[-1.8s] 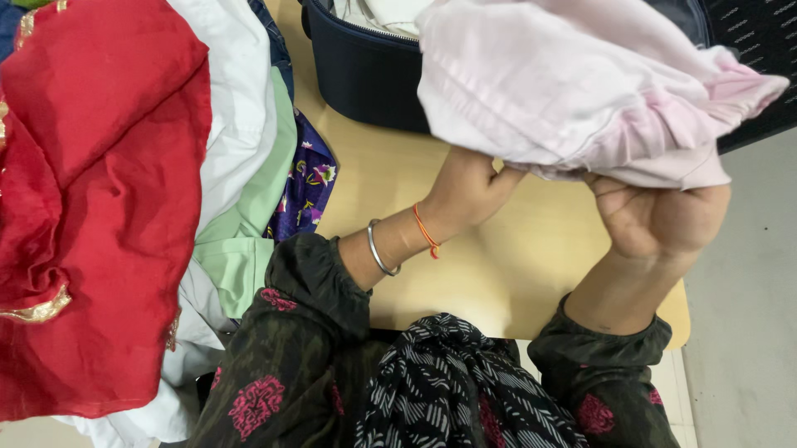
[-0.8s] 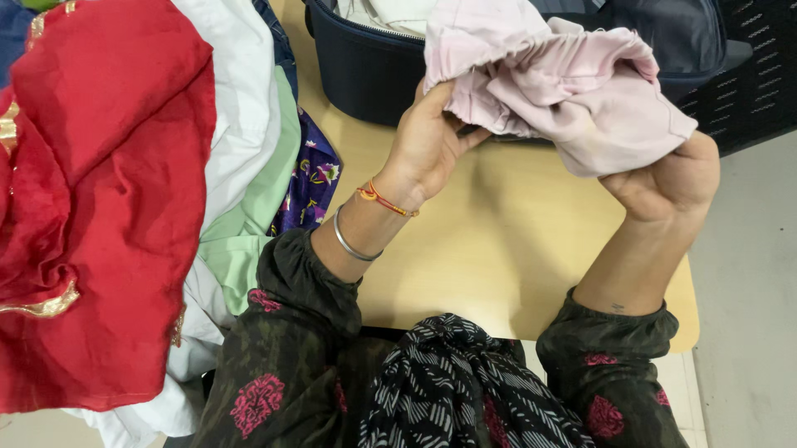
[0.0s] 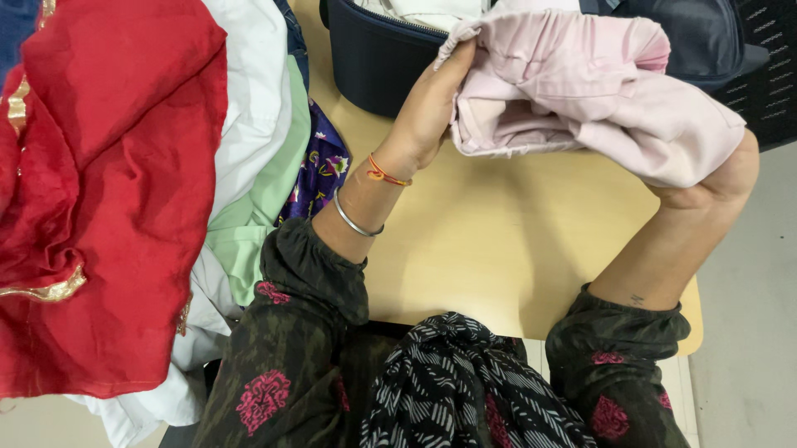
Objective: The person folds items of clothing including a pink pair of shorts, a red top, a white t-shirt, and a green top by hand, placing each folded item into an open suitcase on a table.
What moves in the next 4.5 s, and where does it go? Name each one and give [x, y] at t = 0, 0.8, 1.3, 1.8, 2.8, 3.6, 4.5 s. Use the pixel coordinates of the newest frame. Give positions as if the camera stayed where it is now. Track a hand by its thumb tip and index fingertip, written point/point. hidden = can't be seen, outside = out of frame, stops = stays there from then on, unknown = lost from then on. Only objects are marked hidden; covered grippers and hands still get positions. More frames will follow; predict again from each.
pale pink shorts: [585, 93] [516, 109] [582, 124] [523, 109] [488, 174] [484, 217] [595, 99]
left hand: [464, 41]/[496, 33] [412, 54]/[517, 52] [510, 122]/[516, 138] [449, 64]/[486, 63] [484, 146]/[506, 129] [499, 216]/[489, 197] [464, 67]/[484, 55]
right hand: [579, 144]/[570, 126] [608, 118]/[610, 92] [654, 115]/[740, 65] [638, 136]/[654, 115] [536, 129]/[515, 109] [543, 222]/[533, 151] [680, 127]/[689, 110]

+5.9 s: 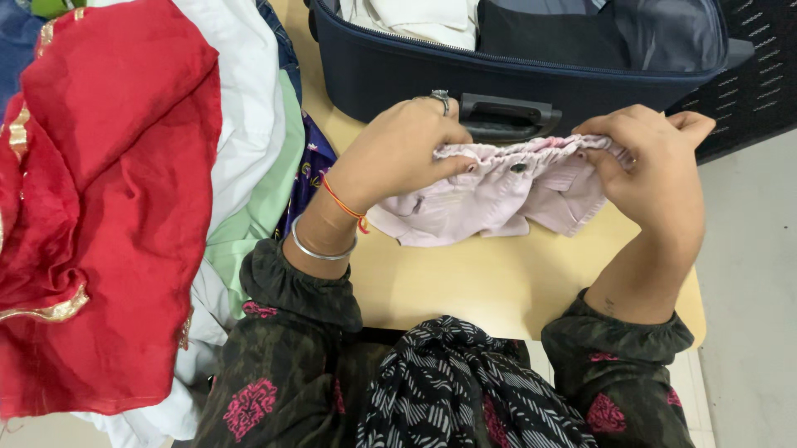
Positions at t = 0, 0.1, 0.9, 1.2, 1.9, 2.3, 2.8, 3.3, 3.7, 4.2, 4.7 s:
pale pink shorts: [504, 189] [508, 191] [501, 157] [485, 152] [485, 150] [557, 167] [466, 206] [462, 206] [467, 196] [460, 181] [479, 180]
left hand: [471, 166]/[470, 144] [469, 171]/[482, 145] [506, 138]/[497, 120] [468, 159]/[464, 135] [423, 173]/[456, 146] [451, 173]/[465, 141] [397, 158]/[382, 160] [449, 188]/[448, 153] [448, 196]/[444, 153] [411, 154]/[364, 134] [423, 255]/[456, 189]
right hand: [586, 154]/[588, 138] [579, 156]/[580, 149] [507, 181]/[521, 154] [523, 187]/[530, 156] [544, 166]/[526, 100] [668, 141]/[696, 102] [556, 142]/[577, 123] [451, 190]/[457, 151] [495, 172]/[516, 139] [453, 263]/[449, 212] [498, 212]/[494, 193]

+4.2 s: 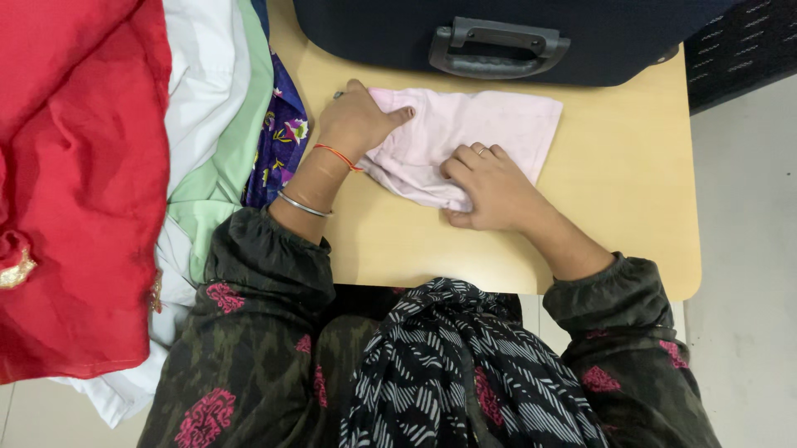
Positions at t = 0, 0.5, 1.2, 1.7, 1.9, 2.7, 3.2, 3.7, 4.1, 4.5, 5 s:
pale pink shorts: [456, 139] [476, 139] [555, 76] outside outside outside outside outside outside hidden hidden
red garment with gold trim: [77, 187] [77, 187] [77, 187] [77, 187] [77, 187] [77, 187] [77, 187] [77, 187] [27, 191] [149, 165] [518, 100]
left hand: [403, 109]/[351, 87] [415, 221]/[451, 150] [448, 29]/outside outside outside outside outside [352, 31]/outside [142, 48]/outside [370, 80]/[367, 38] [494, 90]/[467, 20]
right hand: [447, 229]/[443, 175] [495, 175]/[492, 153] [639, 110]/[657, 81] outside outside [587, 0]/outside outside [356, 111]/[353, 99] [336, 116]/[331, 106] [371, 102]/[393, 17] [659, 32]/[682, 22]

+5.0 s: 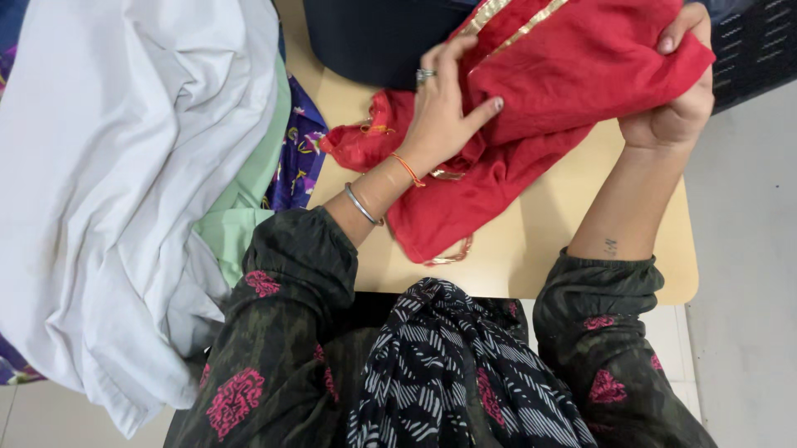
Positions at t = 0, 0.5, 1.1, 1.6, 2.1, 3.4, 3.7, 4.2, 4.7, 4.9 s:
red garment with gold trim: [529, 106] [563, 172] [473, 136] [439, 112] [480, 113] [421, 187] [415, 193] [524, 126] [556, 110] [545, 122]
left hand: [500, 103]/[475, 37] [525, 165]/[542, 144] [423, 17]/[428, 16] outside outside [483, 108]/[504, 50] [503, 139]/[536, 83] [454, 107]/[474, 60] outside outside
right hand: [655, 51]/[676, 43] [724, 104]/[720, 79] [563, 105]/[585, 88] [774, 93]/[770, 92] outside/[790, 160] [481, 164]/[479, 116] [478, 148]/[462, 90] [702, 49]/[712, 44] outside [691, 201]/[685, 178]

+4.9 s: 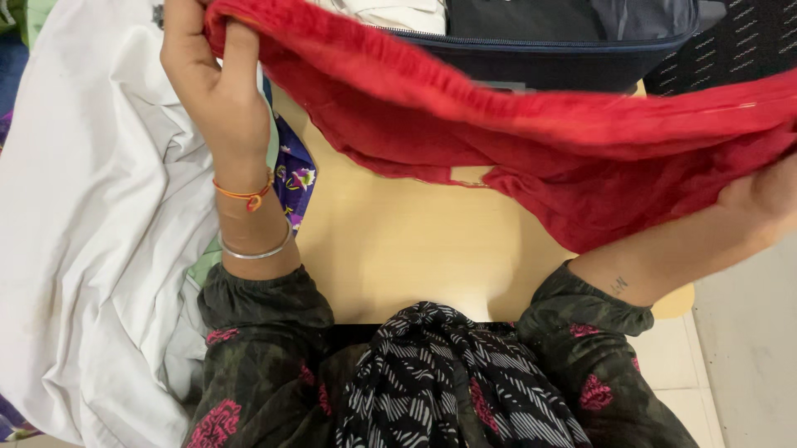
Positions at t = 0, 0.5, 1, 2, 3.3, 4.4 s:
red garment with gold trim: [523, 131] [446, 178] [465, 175] [455, 174] [461, 185] [561, 129]
left hand: [244, 15]/[240, 9] [323, 72]/[308, 75] [458, 99]/[464, 102] [436, 87]/[424, 54] [462, 119]/[460, 99] [387, 90]/[363, 67]
right hand: [670, 197]/[662, 174] [551, 69]/[590, 45] [479, 91]/[491, 81] [468, 107]/[465, 98] [458, 128]/[468, 103] outside

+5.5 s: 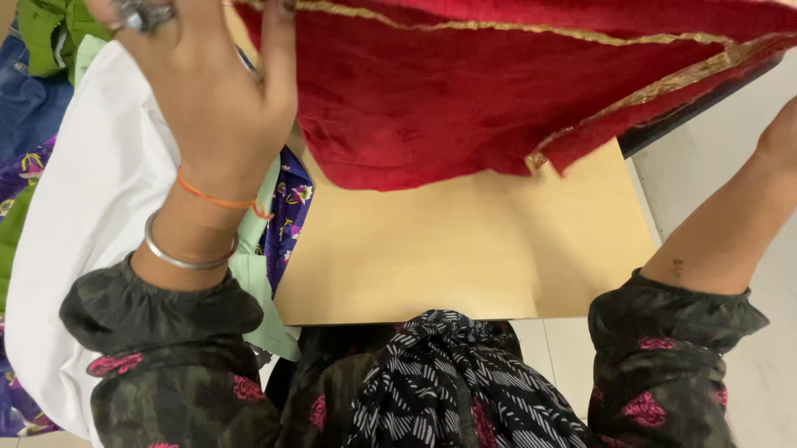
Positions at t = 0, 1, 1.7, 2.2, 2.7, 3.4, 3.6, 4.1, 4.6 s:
red garment with gold trim: [486, 81] [476, 125] [459, 238] [439, 204] [458, 175] [433, 180] [427, 175] [448, 165] [430, 229]
left hand: [268, 25]/outside [213, 99]/[227, 86] [306, 190]/[314, 173] [313, 266]/[333, 242] [267, 130]/[281, 122] [462, 124]/[452, 86] [443, 139]/[448, 96] [378, 119]/[387, 91] [371, 230]/[388, 212]
right hand: [772, 55]/[778, 52] [770, 123]/[787, 106] [651, 194]/[651, 191] [545, 273]/[537, 241] [661, 196]/[656, 186] [474, 128]/[470, 97] [464, 145]/[469, 105] [522, 130]/[531, 112] [494, 248]/[477, 229]

